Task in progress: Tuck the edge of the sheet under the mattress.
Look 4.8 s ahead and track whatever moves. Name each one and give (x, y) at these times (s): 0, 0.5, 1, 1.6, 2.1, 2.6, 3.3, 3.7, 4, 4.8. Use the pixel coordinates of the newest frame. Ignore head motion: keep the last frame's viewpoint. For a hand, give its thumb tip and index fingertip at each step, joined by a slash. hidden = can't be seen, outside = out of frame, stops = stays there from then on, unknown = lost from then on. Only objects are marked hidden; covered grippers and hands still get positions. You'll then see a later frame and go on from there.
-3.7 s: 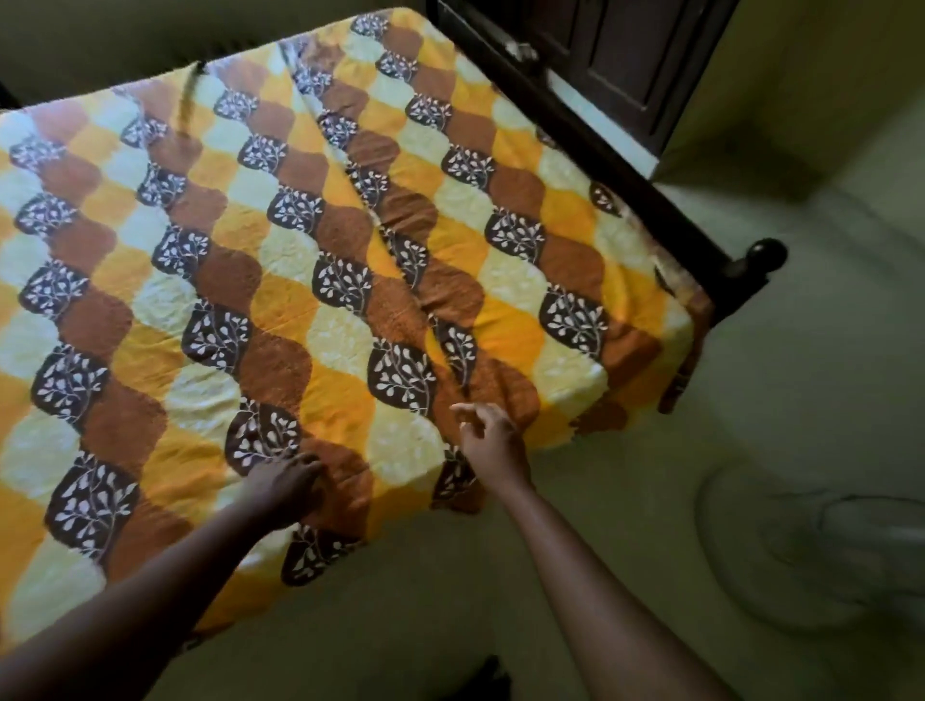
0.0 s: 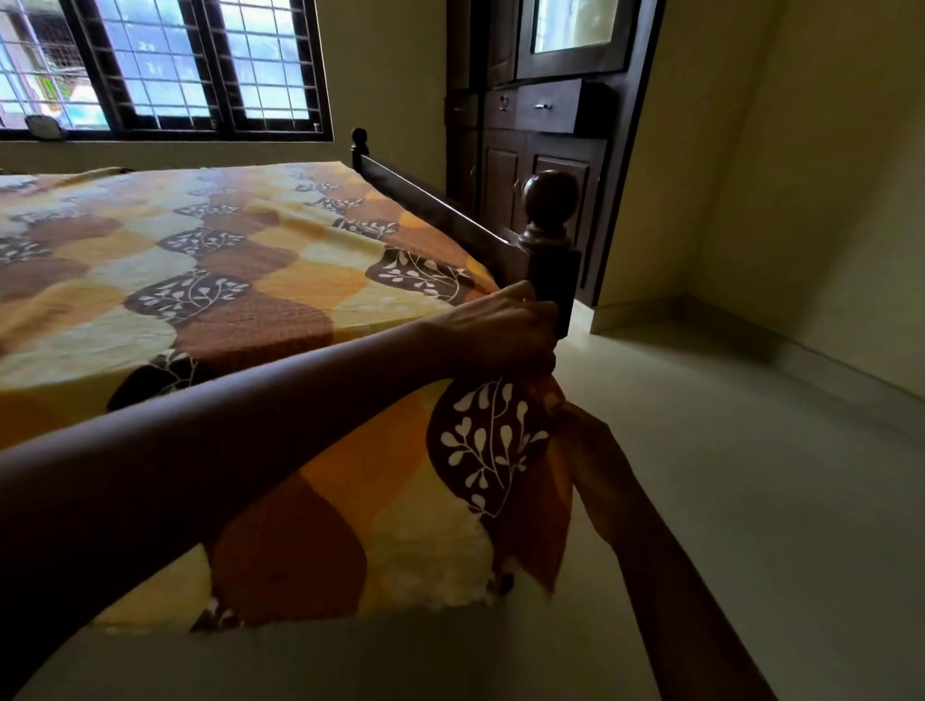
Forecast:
orange, yellow and brown patterned bedsheet: (246, 296) (225, 336) (258, 379) (255, 400) (229, 393) (235, 385) (271, 380) (277, 373) (285, 381) (286, 369)
left hand: (542, 371)/(544, 371) (545, 382)/(546, 372) (469, 561)/(486, 595) (506, 561)/(504, 563) (511, 583)/(517, 598) (357, 451)/(414, 441) (343, 452)/(418, 425) (348, 454)/(418, 425) (354, 455)/(417, 430) (344, 452)/(419, 424)
right hand: (541, 397)/(526, 412) (498, 424)/(511, 401) (500, 489)/(482, 486) (513, 491)/(526, 463) (477, 455)/(496, 479) (480, 454)/(481, 467) (492, 428)/(488, 418) (518, 386)/(470, 382) (508, 422)/(508, 423) (518, 382)/(475, 369)

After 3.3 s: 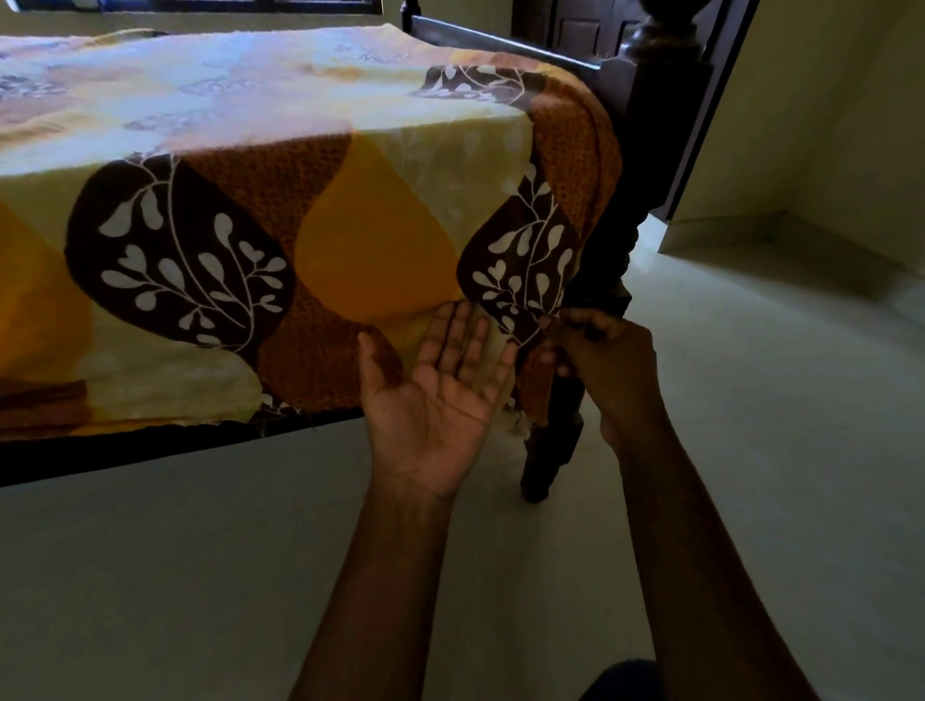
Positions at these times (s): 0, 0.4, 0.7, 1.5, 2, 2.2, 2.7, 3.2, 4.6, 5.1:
orange, yellow and brown patterned bedsheet: (282, 202) (288, 191) (297, 200) (300, 189) (228, 184) (228, 184) (133, 196) (74, 172) (72, 170) (67, 165)
left hand: (376, 323)/(465, 306) (381, 326)/(464, 304) (389, 329)/(463, 311) (377, 323)/(466, 303) (348, 365)/(370, 359) (242, 367)/(266, 364) (228, 403)/(236, 412) (34, 364)/(180, 354) outside/(24, 392) outside
right hand: (552, 317)/(547, 308) (592, 265)/(531, 259) (574, 310)/(574, 312) (594, 259)/(538, 245) (489, 379)/(475, 363) (370, 378)/(356, 371) (281, 361)/(278, 366) (298, 377)/(294, 397) (225, 359)/(204, 351) (241, 360)/(201, 351)

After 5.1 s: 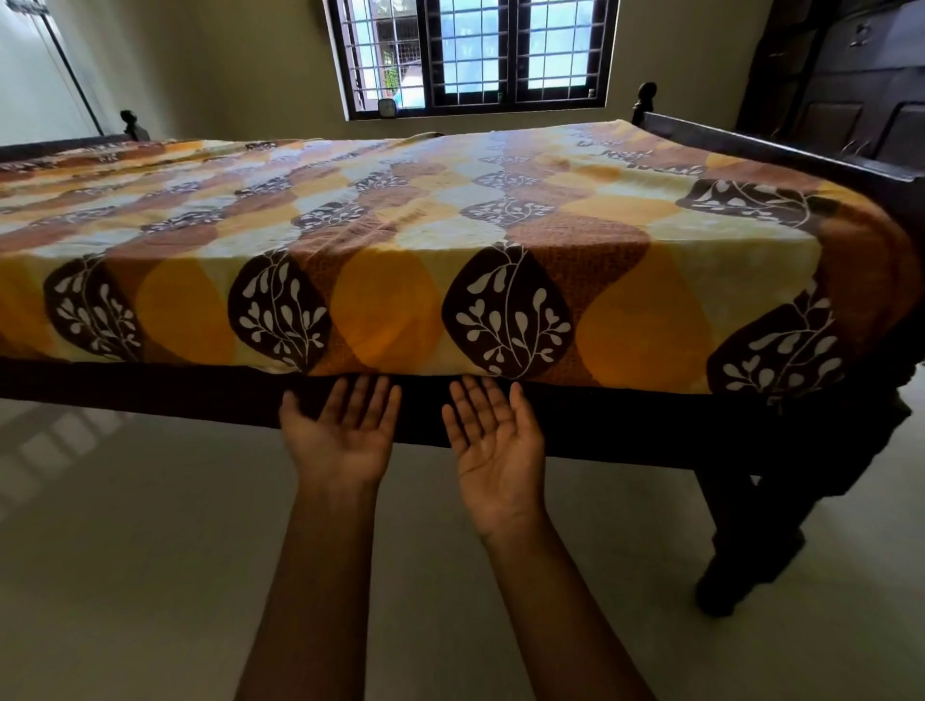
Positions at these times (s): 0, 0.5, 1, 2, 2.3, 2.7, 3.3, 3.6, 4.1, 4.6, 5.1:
orange, yellow and brown patterned bedsheet: (448, 238) (432, 238) (434, 242) (463, 231) (426, 218) (395, 207) (373, 225) (373, 225) (373, 225) (426, 276) (446, 278)
left hand: (301, 381)/(352, 374) (195, 394)/(301, 352) (289, 396)/(325, 365) (452, 232)/(469, 208) (461, 253)/(460, 237) (460, 220)/(459, 234) (450, 179)/(460, 204) (680, 117)/(656, 152) (817, 39)/(799, 69) (767, 137)/(745, 155) (818, 190)/(777, 182)
right hand: (511, 385)/(478, 372) (477, 369)/(443, 363) (462, 382)/(442, 372) (499, 247)/(496, 219) (497, 240)/(498, 220) (495, 216)/(498, 214) (650, 87)/(625, 124) (829, 62)/(780, 94) (841, 43)/(823, 63) (746, 162)/(722, 184) (765, 149)/(741, 169)

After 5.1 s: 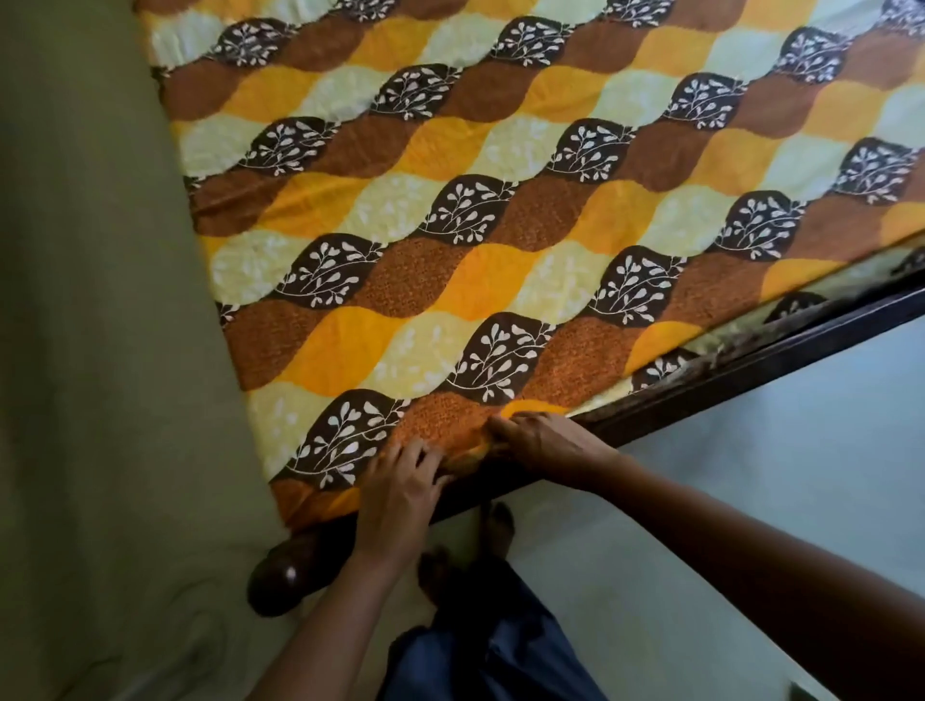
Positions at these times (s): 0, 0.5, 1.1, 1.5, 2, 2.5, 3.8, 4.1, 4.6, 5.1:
orange, yellow and brown patterned bedsheet: (484, 202) (489, 200) (488, 199) (491, 199) (522, 204) (557, 204) (604, 194) (604, 193) (638, 161) (727, 127)
left hand: (442, 494)/(439, 461) (406, 488)/(414, 481) (413, 444)/(408, 474) (419, 473)/(424, 466) (643, 361)/(636, 355) (707, 334)/(697, 324) (686, 330)/(645, 381) (676, 327)/(649, 366) (727, 334)/(719, 333) (879, 288)/(865, 283)
right hand: (490, 444)/(488, 429) (479, 436)/(476, 439) (477, 449)/(477, 444) (492, 424)/(482, 424) (692, 345)/(684, 338) (720, 329)/(699, 317) (731, 344)/(703, 340) (702, 353)/(680, 336) (816, 306)/(801, 302) outside

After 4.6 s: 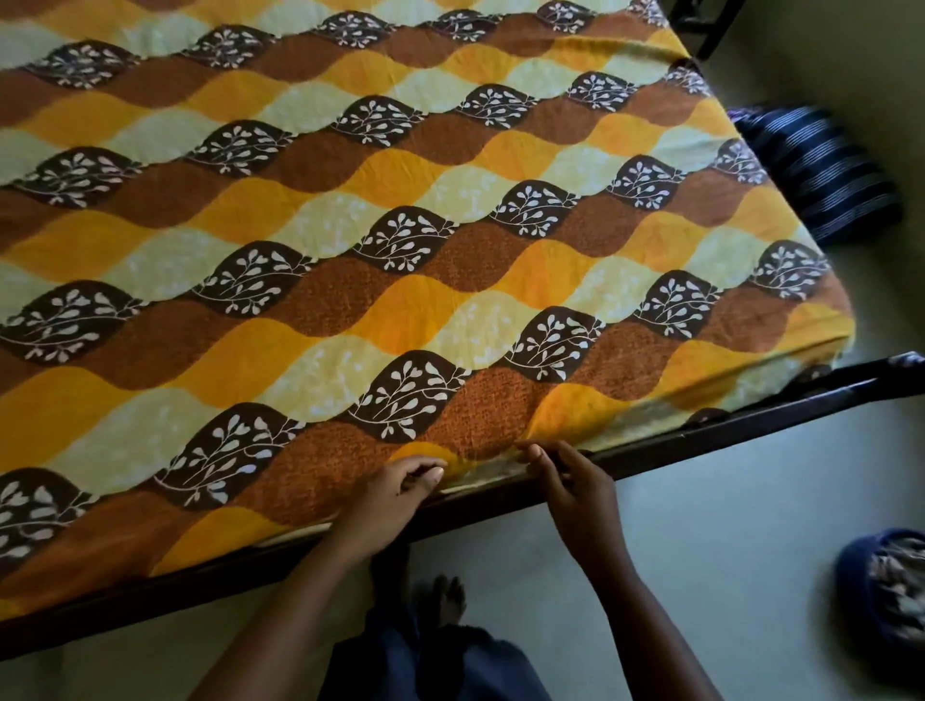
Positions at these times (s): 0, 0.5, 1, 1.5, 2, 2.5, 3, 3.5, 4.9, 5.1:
orange, yellow and brown patterned bedsheet: (383, 267) (503, 245) (532, 235) (525, 225) (552, 236) (603, 243) (631, 241) (643, 232) (646, 213) (645, 220)
left hand: (449, 466)/(457, 459) (634, 432)/(631, 422) (666, 418)/(664, 395) (645, 418)/(645, 416) (685, 406)/(670, 421) (780, 379)/(764, 366) (777, 384)/(785, 362) (790, 363)/(772, 381) (768, 314)/(728, 296) (772, 315)/(730, 296)
right hand: (534, 451)/(521, 444) (703, 422)/(696, 413) (707, 432)/(694, 413) (684, 405)/(673, 409) (708, 402)/(686, 397) (828, 368)/(814, 364) (823, 384)/(831, 368) (815, 357)/(804, 360) (786, 287)/(791, 257) (793, 278)/(809, 254)

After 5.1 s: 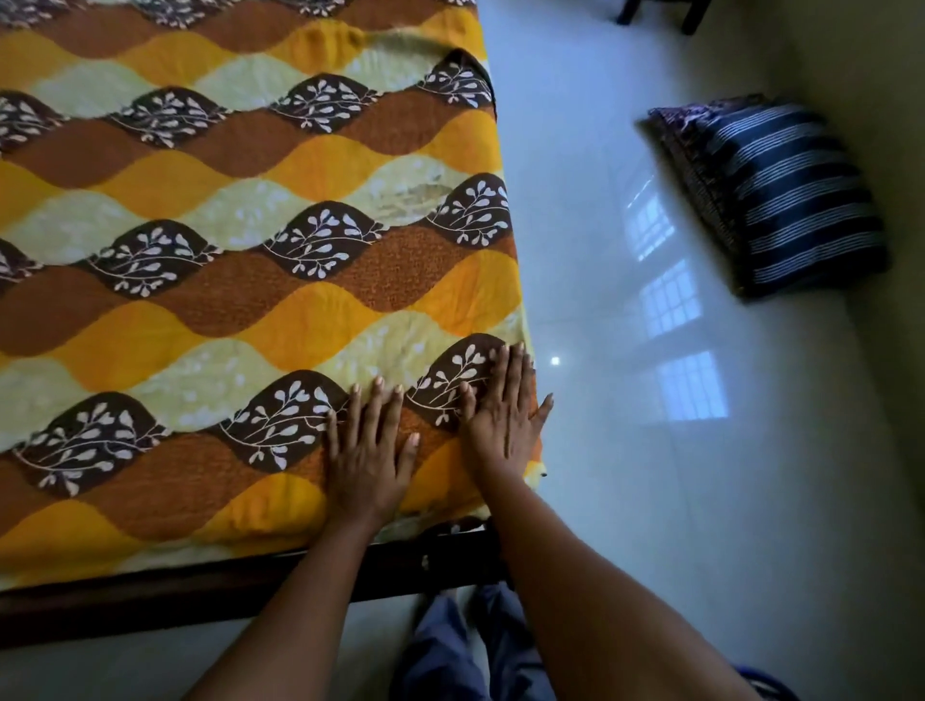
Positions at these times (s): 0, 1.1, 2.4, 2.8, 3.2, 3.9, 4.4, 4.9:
orange, yellow and brown patterned bedsheet: (253, 282) (269, 323) (165, 131) (165, 131) (165, 131) (290, 135) (354, 117) (346, 207)
left hand: (412, 430)/(392, 389) (416, 516)/(424, 495) (668, 337)/(628, 323) (662, 191)/(609, 190) (506, 94)/(452, 96) (478, 155)/(446, 138) (488, 161)/(463, 146) (494, 354)/(485, 342)
right hand: (468, 380)/(516, 346) (489, 504)/(501, 490) (795, 276)/(746, 283) (794, 138)/(744, 160) (533, 42)/(521, 48) (463, 80)/(481, 71) (512, 183)/(505, 175) (532, 344)/(522, 340)

